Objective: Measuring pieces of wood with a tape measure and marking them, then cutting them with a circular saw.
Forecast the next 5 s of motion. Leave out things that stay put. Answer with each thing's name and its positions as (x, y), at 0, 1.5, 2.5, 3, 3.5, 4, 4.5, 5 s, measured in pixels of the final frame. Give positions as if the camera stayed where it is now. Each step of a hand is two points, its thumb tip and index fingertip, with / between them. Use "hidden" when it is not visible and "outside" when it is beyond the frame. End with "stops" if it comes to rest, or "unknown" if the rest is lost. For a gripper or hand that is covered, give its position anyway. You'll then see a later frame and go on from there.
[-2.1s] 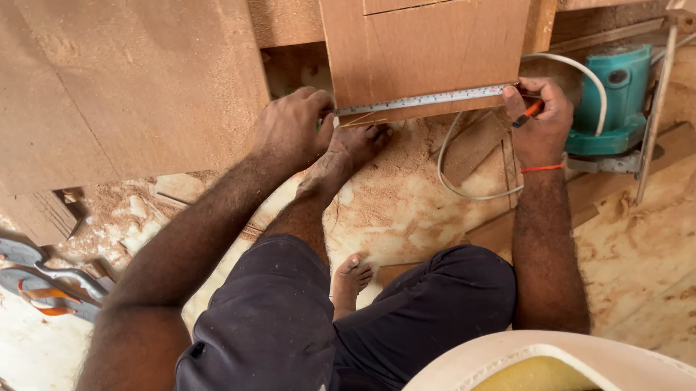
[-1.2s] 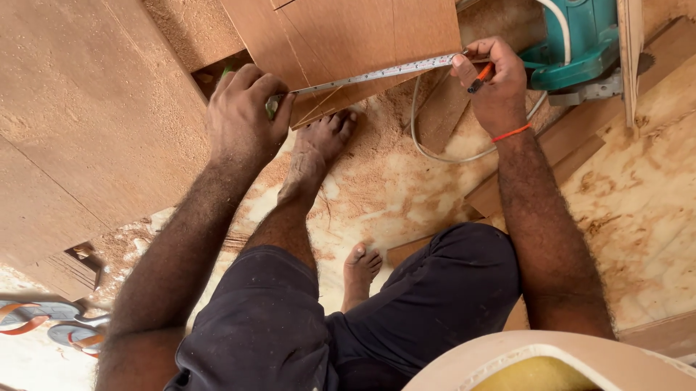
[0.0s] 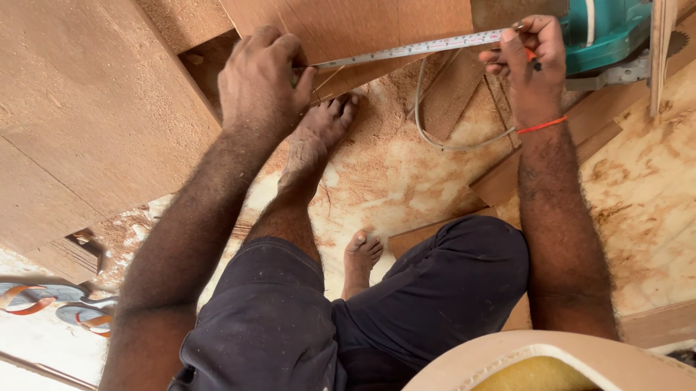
orange pencil with black end: (531, 56) (489, 55) (474, 67) (443, 84) (443, 86) (441, 90) stops
right hand: (511, 30)/(517, 26) (445, 49)/(450, 45) (430, 61)/(438, 62) (405, 75)/(413, 73) (404, 76)/(413, 76) stops

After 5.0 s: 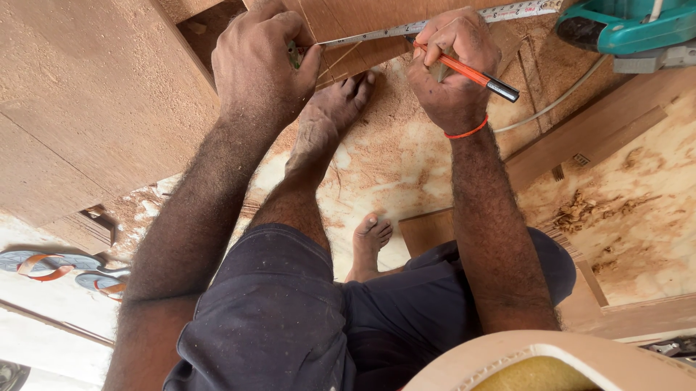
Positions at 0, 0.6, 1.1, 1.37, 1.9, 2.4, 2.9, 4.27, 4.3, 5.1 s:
green tape measure: (295, 53) (295, 54) (301, 52) (308, 52) (307, 50) outside outside outside stops
orange pencil with black end: (464, 71) (463, 70) (463, 76) (463, 73) (464, 74) (468, 61) (466, 56) outside stops
left hand: (315, 47)/(299, 51) (312, 45)/(297, 52) (313, 47)/(298, 54) (318, 45)/(303, 51) (318, 44)/(303, 51) outside outside outside outside outside
right hand: (420, 49)/(435, 58) (420, 50)/(435, 59) (424, 52)/(442, 61) (427, 50)/(443, 60) (430, 53)/(446, 61) (427, 43)/(447, 49) (424, 42)/(443, 47) outside outside outside

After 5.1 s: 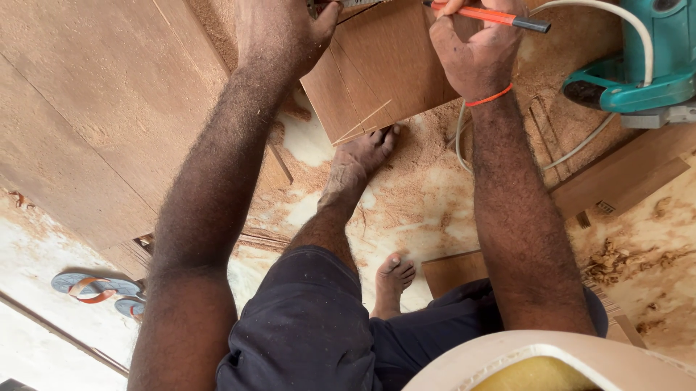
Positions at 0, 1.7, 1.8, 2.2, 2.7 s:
green tape measure: (315, 8) (108, 86) (125, 74) (139, 96) (139, 96)
orange pencil with black end: (487, 15) (468, 229) stops
long narrow plywood strip: (625, 163) (611, 147) (624, 150) outside (414, 65)
left hand: (335, 11)/(324, 4) (163, 46)/(152, 43) (133, 51)/(123, 51) (168, 14)/outside outside
right hand: (446, 14)/(446, 17) (573, 158)/(573, 153) (584, 151)/(582, 143) outside (370, 162)/(435, 116)

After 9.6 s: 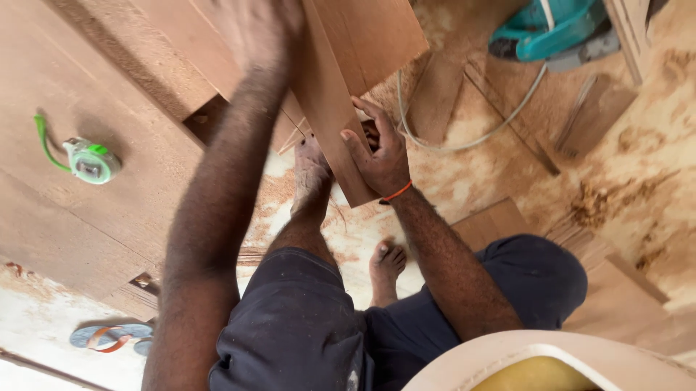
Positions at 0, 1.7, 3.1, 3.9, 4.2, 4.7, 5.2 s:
long narrow plywood strip: (321, 87) (323, 73) (325, 80) (311, 88) (310, 86) (315, 113) (315, 113)
teal circular saw: (565, 27) (565, 27) (565, 27) (565, 27) outside (383, 156) (196, 248)
right hand: (344, 133)/(357, 100) (343, 125)/(356, 92) (344, 119)/(356, 84) (488, 54)/(468, 47) (531, 19)/(528, 14) (540, 126)/(543, 111) (400, 190)/(402, 173)

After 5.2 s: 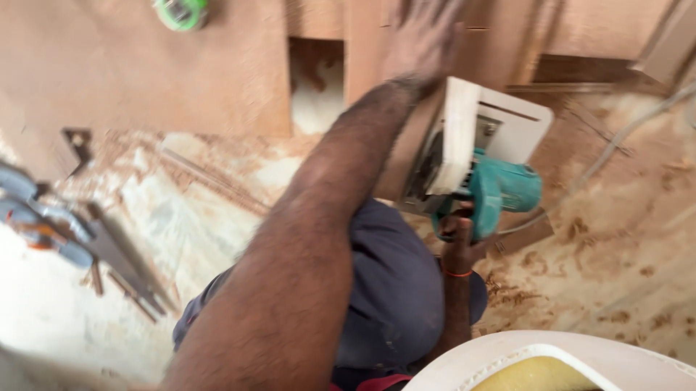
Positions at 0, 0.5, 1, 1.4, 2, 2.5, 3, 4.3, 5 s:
teal circular saw: (478, 168) (398, 159) (397, 160) (504, 148) (651, 173) (552, 171) (463, 145) (434, 102) (449, 94)
left hand: (456, 26)/outside (450, 26)/outside (436, 38)/(447, 11) (454, 29)/outside (459, 22)/outside (454, 28)/outside (417, 33)/outside (434, 44)/(450, 2) (435, 44)/(453, 1)
right hand: (464, 216)/(466, 205) (464, 208)/(460, 199) (462, 205)/(458, 202) (472, 202)/(470, 206) (473, 196)/(467, 202) (478, 181)/(471, 190) (490, 160)/(482, 168) (511, 119)/(497, 131) (519, 108)/(503, 122)

